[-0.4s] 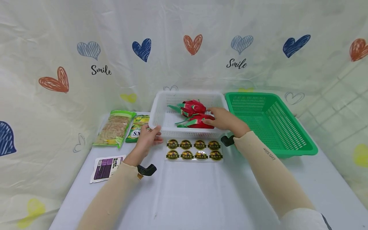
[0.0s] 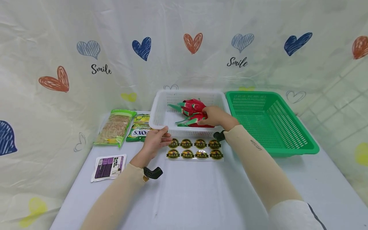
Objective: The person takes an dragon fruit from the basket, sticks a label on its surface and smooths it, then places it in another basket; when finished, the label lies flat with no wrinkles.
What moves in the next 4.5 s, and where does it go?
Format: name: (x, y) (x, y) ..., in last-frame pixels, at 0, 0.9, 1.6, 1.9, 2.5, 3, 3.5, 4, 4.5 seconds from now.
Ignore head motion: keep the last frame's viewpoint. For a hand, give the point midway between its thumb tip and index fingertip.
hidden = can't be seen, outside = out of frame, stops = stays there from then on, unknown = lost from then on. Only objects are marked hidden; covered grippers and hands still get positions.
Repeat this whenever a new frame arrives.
red dragon fruit: (200, 121) (200, 121) (201, 116) (204, 113) (210, 120) (212, 142) (212, 170) (210, 177) (208, 178)
right hand: (205, 120) (203, 120) (205, 111) (207, 107) (217, 114) (220, 138) (218, 167) (213, 174) (208, 175)

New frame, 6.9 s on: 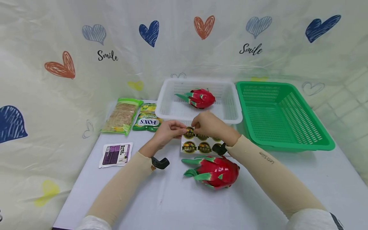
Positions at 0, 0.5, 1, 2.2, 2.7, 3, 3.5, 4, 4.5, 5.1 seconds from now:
round gold and black label: (189, 133) (191, 134) (191, 134) (207, 139) (217, 151) (222, 156) (227, 163) stops
left hand: (191, 130) (191, 129) (191, 130) (200, 133) (214, 150) (220, 156) (223, 162) (222, 164) (221, 160) (225, 167)
right hand: (198, 130) (198, 132) (199, 131) (214, 137) (223, 147) (231, 151) (239, 167) (240, 168) (238, 164) (239, 167)

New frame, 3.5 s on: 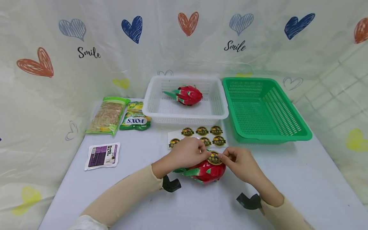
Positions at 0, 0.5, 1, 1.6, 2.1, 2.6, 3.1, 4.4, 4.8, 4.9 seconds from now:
left hand: (211, 157) (210, 159) (209, 155) (212, 161) (213, 164) (211, 161) (211, 161) (235, 110) stops
right hand: (226, 160) (226, 161) (225, 158) (226, 161) (227, 165) (229, 164) (225, 161) (210, 167) (207, 168) (207, 169)

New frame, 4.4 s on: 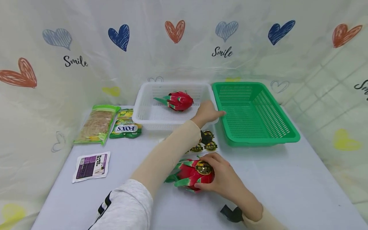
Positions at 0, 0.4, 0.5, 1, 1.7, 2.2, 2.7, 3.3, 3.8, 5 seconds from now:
red dragon fruit: (196, 175) (195, 174) (195, 175) (201, 176) (237, 160) (245, 155) (259, 152) (271, 124) (257, 123) (255, 127)
round gold and black label: (204, 168) (202, 167) (202, 168) (210, 169) (249, 155) (257, 149) (274, 145) (286, 117) (265, 114) (266, 120)
right hand: (202, 173) (198, 173) (198, 174) (205, 174) (242, 160) (252, 154) (269, 151) (280, 120) (263, 118) (264, 124)

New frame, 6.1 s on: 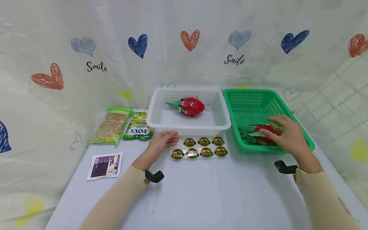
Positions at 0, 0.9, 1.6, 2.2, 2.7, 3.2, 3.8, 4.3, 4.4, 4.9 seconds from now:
red dragon fruit: (191, 107) (191, 107) (190, 107) (190, 107) (188, 106) (195, 100) (207, 122) (213, 162) (213, 168) (212, 181)
left hand: (181, 132) (175, 126) stops
right hand: (269, 125) (215, 102) (198, 100) (192, 106) (190, 102) (199, 95) (213, 119) (218, 160) (220, 165) (217, 179)

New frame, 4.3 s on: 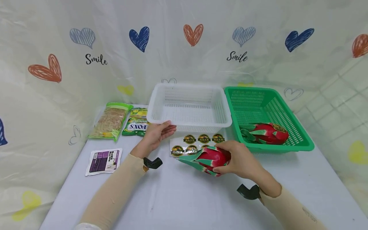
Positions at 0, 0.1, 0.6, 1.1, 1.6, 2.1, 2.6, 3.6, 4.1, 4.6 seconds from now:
red dragon fruit: (213, 160) (213, 166) (212, 179) (210, 181) (213, 181) stops
sheet of gold labels: (198, 144) (198, 144) (198, 144) (198, 144) (198, 144) (200, 145) (202, 146) stops
round gold and black label: (190, 139) (190, 139) (190, 139) (190, 139) (190, 139) (192, 139) (193, 141) (197, 142) (198, 141) (204, 141)
left hand: (176, 121) (176, 121) (176, 122) (176, 122) (181, 131) (188, 140) (190, 142) (194, 142) (193, 142) (191, 140)
right hand: (220, 158) (220, 163) (218, 177) (214, 179) (216, 172) (221, 153) (210, 142) (203, 139) (204, 138) (210, 138)

